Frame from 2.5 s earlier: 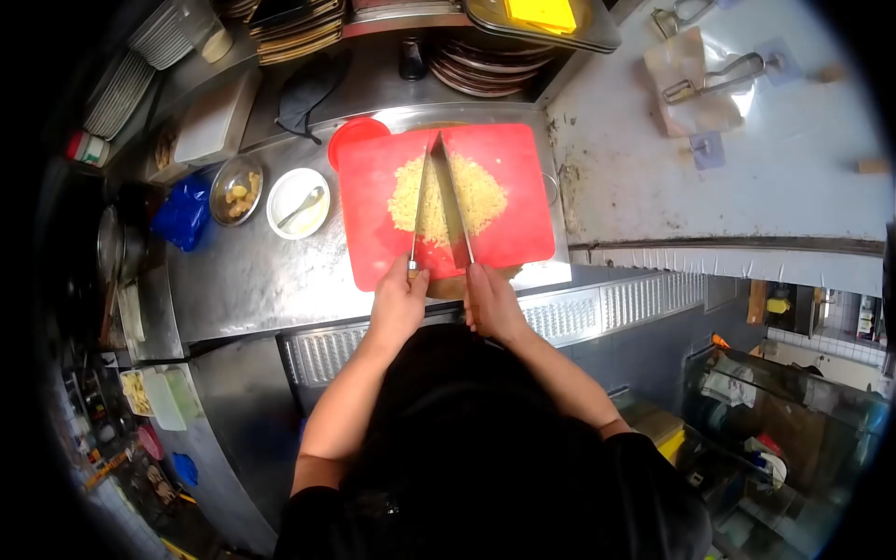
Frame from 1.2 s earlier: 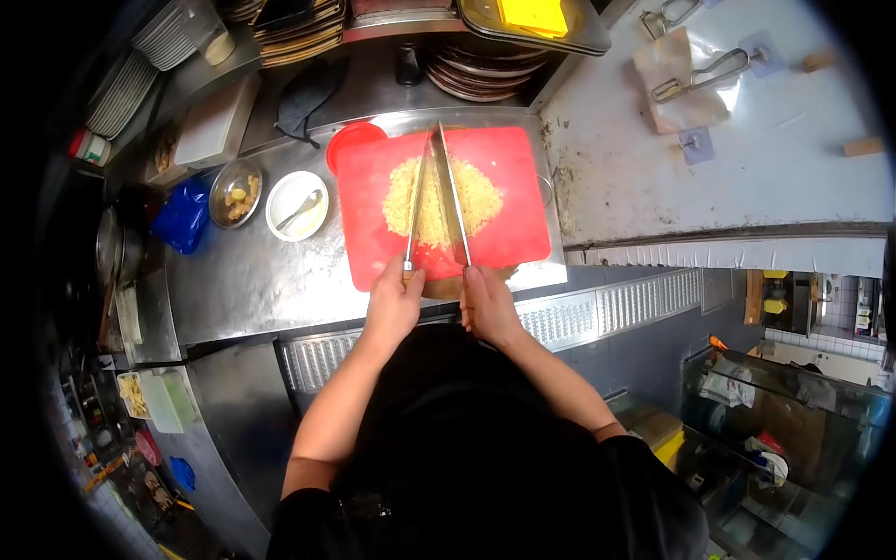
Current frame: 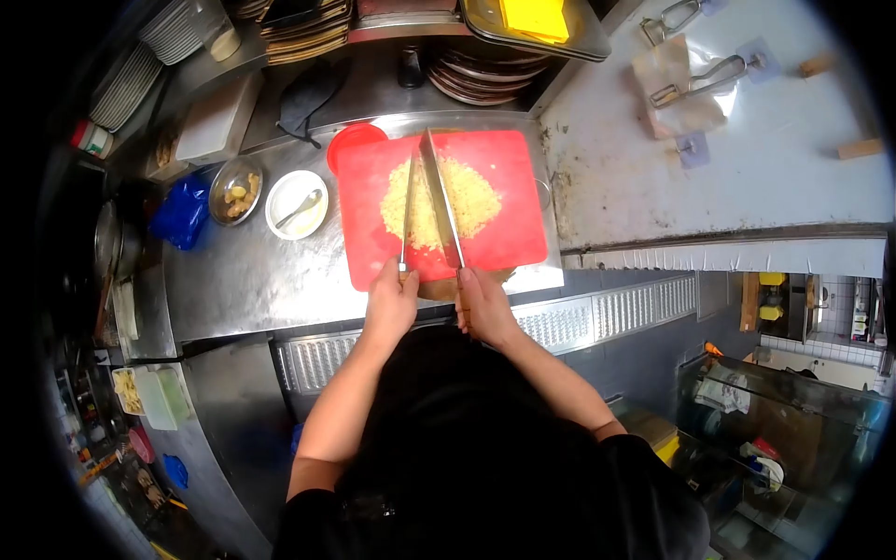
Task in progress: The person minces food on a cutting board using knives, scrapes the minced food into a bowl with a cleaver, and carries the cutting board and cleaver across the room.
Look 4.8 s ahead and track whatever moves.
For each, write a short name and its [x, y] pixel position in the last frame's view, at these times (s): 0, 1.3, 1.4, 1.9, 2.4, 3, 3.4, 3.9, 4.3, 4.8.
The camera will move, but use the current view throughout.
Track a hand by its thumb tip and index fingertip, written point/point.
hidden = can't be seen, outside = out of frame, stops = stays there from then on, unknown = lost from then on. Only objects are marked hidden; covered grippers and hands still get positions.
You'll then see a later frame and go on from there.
steel cleaver with wooden handle: [407, 213] [414, 211] [418, 211] [438, 208] [436, 204] [416, 206] [410, 211] [402, 209] [410, 207] [400, 208]
large steel knife with wooden handle: [442, 202] [446, 205] [455, 200] [476, 201] [467, 201] [448, 197] [446, 199] [434, 196] [442, 199] [432, 202]
left hand: [414, 274]/[406, 262] [421, 272]/[413, 260] [420, 274]/[412, 262] [434, 273]/[425, 258] [434, 270]/[427, 257] [421, 273]/[413, 260] [414, 270]/[407, 253] [408, 272]/[401, 259] stops
right hand: [464, 269]/[457, 290] [468, 264]/[464, 286] [469, 267]/[464, 289] [486, 266]/[478, 284] [485, 264]/[478, 288] [467, 264]/[459, 283] [464, 259]/[461, 283] [456, 262]/[450, 285] stops

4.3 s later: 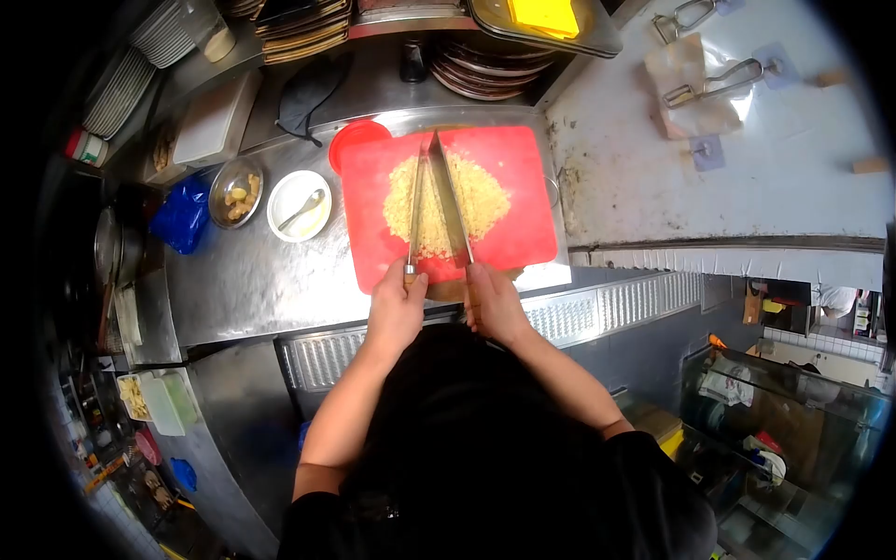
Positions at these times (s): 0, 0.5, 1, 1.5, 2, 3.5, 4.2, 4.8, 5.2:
steel cleaver with wooden handle: [417, 209] [408, 211] [386, 214] [394, 205] [405, 209] [401, 204] [427, 202] [397, 204] [402, 211]
large steel knife with wooden handle: [451, 200] [441, 203] [415, 201] [427, 196] [437, 198] [434, 200] [460, 199] [435, 198] [438, 200]
left hand: [423, 275]/[416, 263] [417, 275]/[409, 261] [405, 283]/[396, 268] [406, 273]/[400, 256] [413, 273]/[405, 253] [413, 271]/[404, 252] [430, 275]/[417, 257] [406, 274]/[397, 253] [414, 276]/[404, 261]
right hand: [475, 263]/[468, 285] [468, 265]/[465, 288] [442, 263]/[439, 284] [448, 264]/[445, 284] [459, 262]/[454, 283] [459, 265]/[455, 284] [480, 263]/[476, 286] [459, 265]/[456, 287] [464, 263]/[463, 285]

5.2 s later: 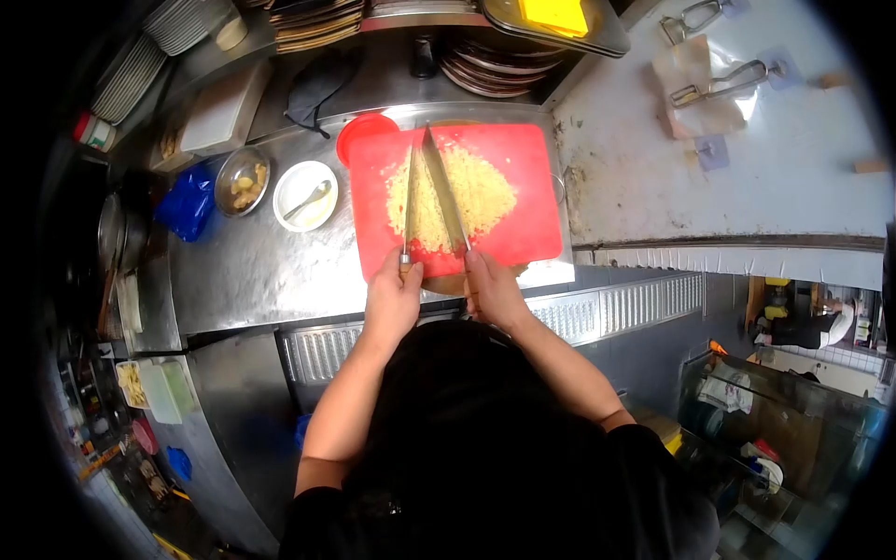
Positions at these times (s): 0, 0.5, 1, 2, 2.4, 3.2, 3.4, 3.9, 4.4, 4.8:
steel cleaver with wooden handle: [409, 202] [433, 194] [417, 193] [415, 192] [436, 193] [413, 198] [408, 198] [383, 196] [452, 194] [443, 173]
large steel knife with wooden handle: [445, 192] [472, 193] [455, 190] [461, 188] [476, 188] [472, 188] [465, 189] [500, 188] [535, 189] [546, 190]
pile of minced yellow food: [448, 196] [448, 196] [448, 196] [448, 196] [448, 196] [448, 196] [448, 196] [448, 196] [477, 209] [469, 203]
left hand: [419, 267]/[409, 252] [433, 262]/[422, 244] [421, 262]/[412, 242] [422, 263]/[411, 246] [434, 261]/[425, 244] [418, 271]/[407, 252] [417, 271]/[409, 255] [395, 263]/[381, 247] [423, 260]/[417, 235] [409, 238]/[409, 213]
right hand: [469, 255]/[467, 277] [491, 253]/[482, 274] [480, 251]/[473, 274] [486, 250]/[471, 257] [495, 249]/[490, 275] [491, 246]/[487, 272] [489, 248]/[479, 267] [522, 254]/[510, 274] [553, 253]/[535, 269] [560, 256]/[542, 272]

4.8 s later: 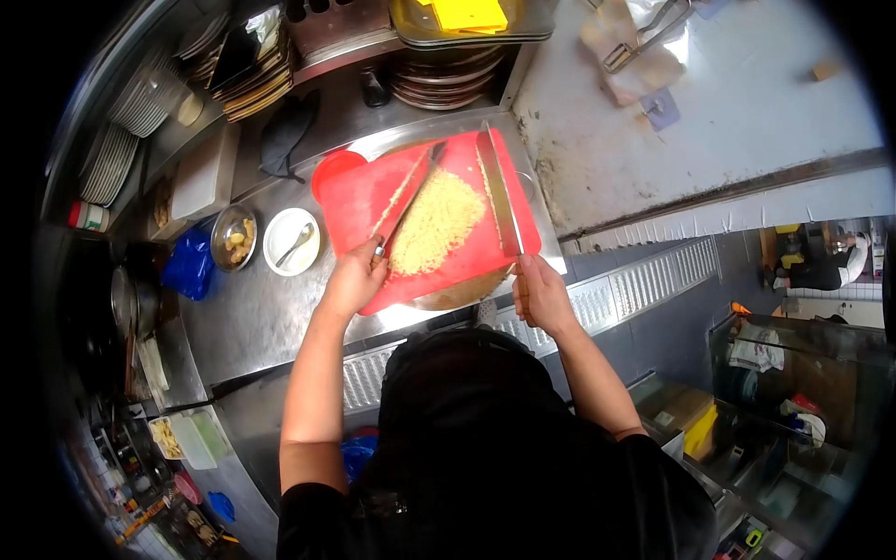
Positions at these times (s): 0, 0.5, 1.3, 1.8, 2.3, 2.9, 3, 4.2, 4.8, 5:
steel cleaver with wooden handle: [403, 197] [423, 223] [433, 235] [408, 233] [459, 200] [465, 200] [463, 200] [453, 200] [441, 200] [438, 200]
large steel knife with wooden handle: [500, 192] [518, 194] [524, 195] [507, 200] [497, 198] [495, 197] [496, 197] [483, 194] [470, 194] [469, 191]
pile of minced yellow food: [435, 220] [438, 224] [435, 211] [427, 200] [423, 207] stops
left hand: [383, 265]/[380, 242] [387, 290]/[390, 266] [375, 289]/[389, 272] [339, 278]/[351, 257] [460, 270]/[451, 247] [467, 272]/[457, 253] [466, 272]/[456, 253] [457, 268]/[449, 250] [442, 264]/[434, 248] [441, 268]/[432, 253]
right hand: [526, 255]/[514, 273] [538, 252]/[525, 272] [543, 261]/[531, 283] [528, 257]/[517, 277] [512, 255]/[504, 276] [510, 257]/[504, 280] [513, 258]/[505, 279] [501, 252]/[495, 276] [492, 251]/[488, 278] [490, 251]/[486, 278]

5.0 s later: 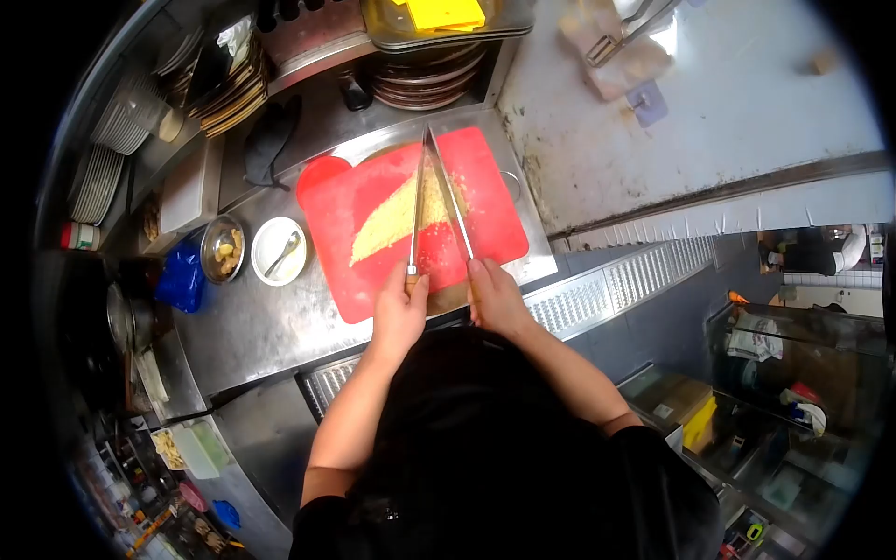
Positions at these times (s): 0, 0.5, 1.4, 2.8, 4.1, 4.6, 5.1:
steel cleaver with wooden handle: [419, 206] [407, 208] [391, 217] [364, 224] [365, 235] [387, 228] [402, 216]
large steel knife with wooden handle: [449, 196] [435, 199] [424, 206] [397, 214] [394, 216] [430, 204] [441, 195]
left hand: [425, 276]/[416, 261] [413, 274]/[405, 258] [401, 286]/[390, 270] [380, 290]/[373, 282] [382, 291]/[372, 279] [400, 284]/[388, 270] [406, 281]/[397, 265]
right hand: [473, 258]/[471, 285] [460, 263]/[459, 286] [454, 263]/[455, 292] [433, 271]/[434, 291] [431, 274]/[435, 296] [459, 263]/[460, 289] [468, 257]/[466, 285]

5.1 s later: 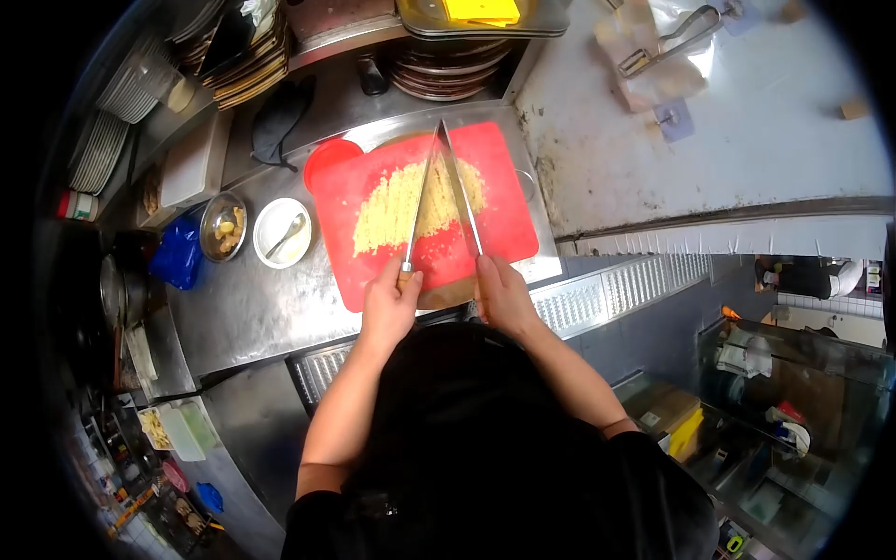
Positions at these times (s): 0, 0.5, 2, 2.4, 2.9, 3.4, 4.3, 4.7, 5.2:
steel cleaver with wooden handle: [417, 207] [398, 218] [369, 223] [381, 214] [392, 219] [406, 216] [400, 211] [385, 225] [371, 226]
large steel knife with wooden handle: [459, 189] [444, 197] [409, 210] [425, 204] [444, 196] [453, 198] [446, 196] [425, 204] [424, 209]
left hand: [417, 273]/[407, 256] [404, 283]/[394, 268] [381, 282]/[373, 268] [389, 282]/[380, 268] [399, 279]/[389, 264] [409, 277]/[399, 263] [402, 282]/[392, 268] [395, 287]/[384, 273] [385, 295]/[374, 280]
right hand: [483, 254]/[478, 282] [468, 260]/[466, 285] [443, 272]/[445, 295] [454, 267]/[454, 290] [466, 265]/[466, 288] [476, 265]/[472, 289] [468, 262]/[469, 284] [458, 262]/[456, 286] [455, 267]/[455, 291]

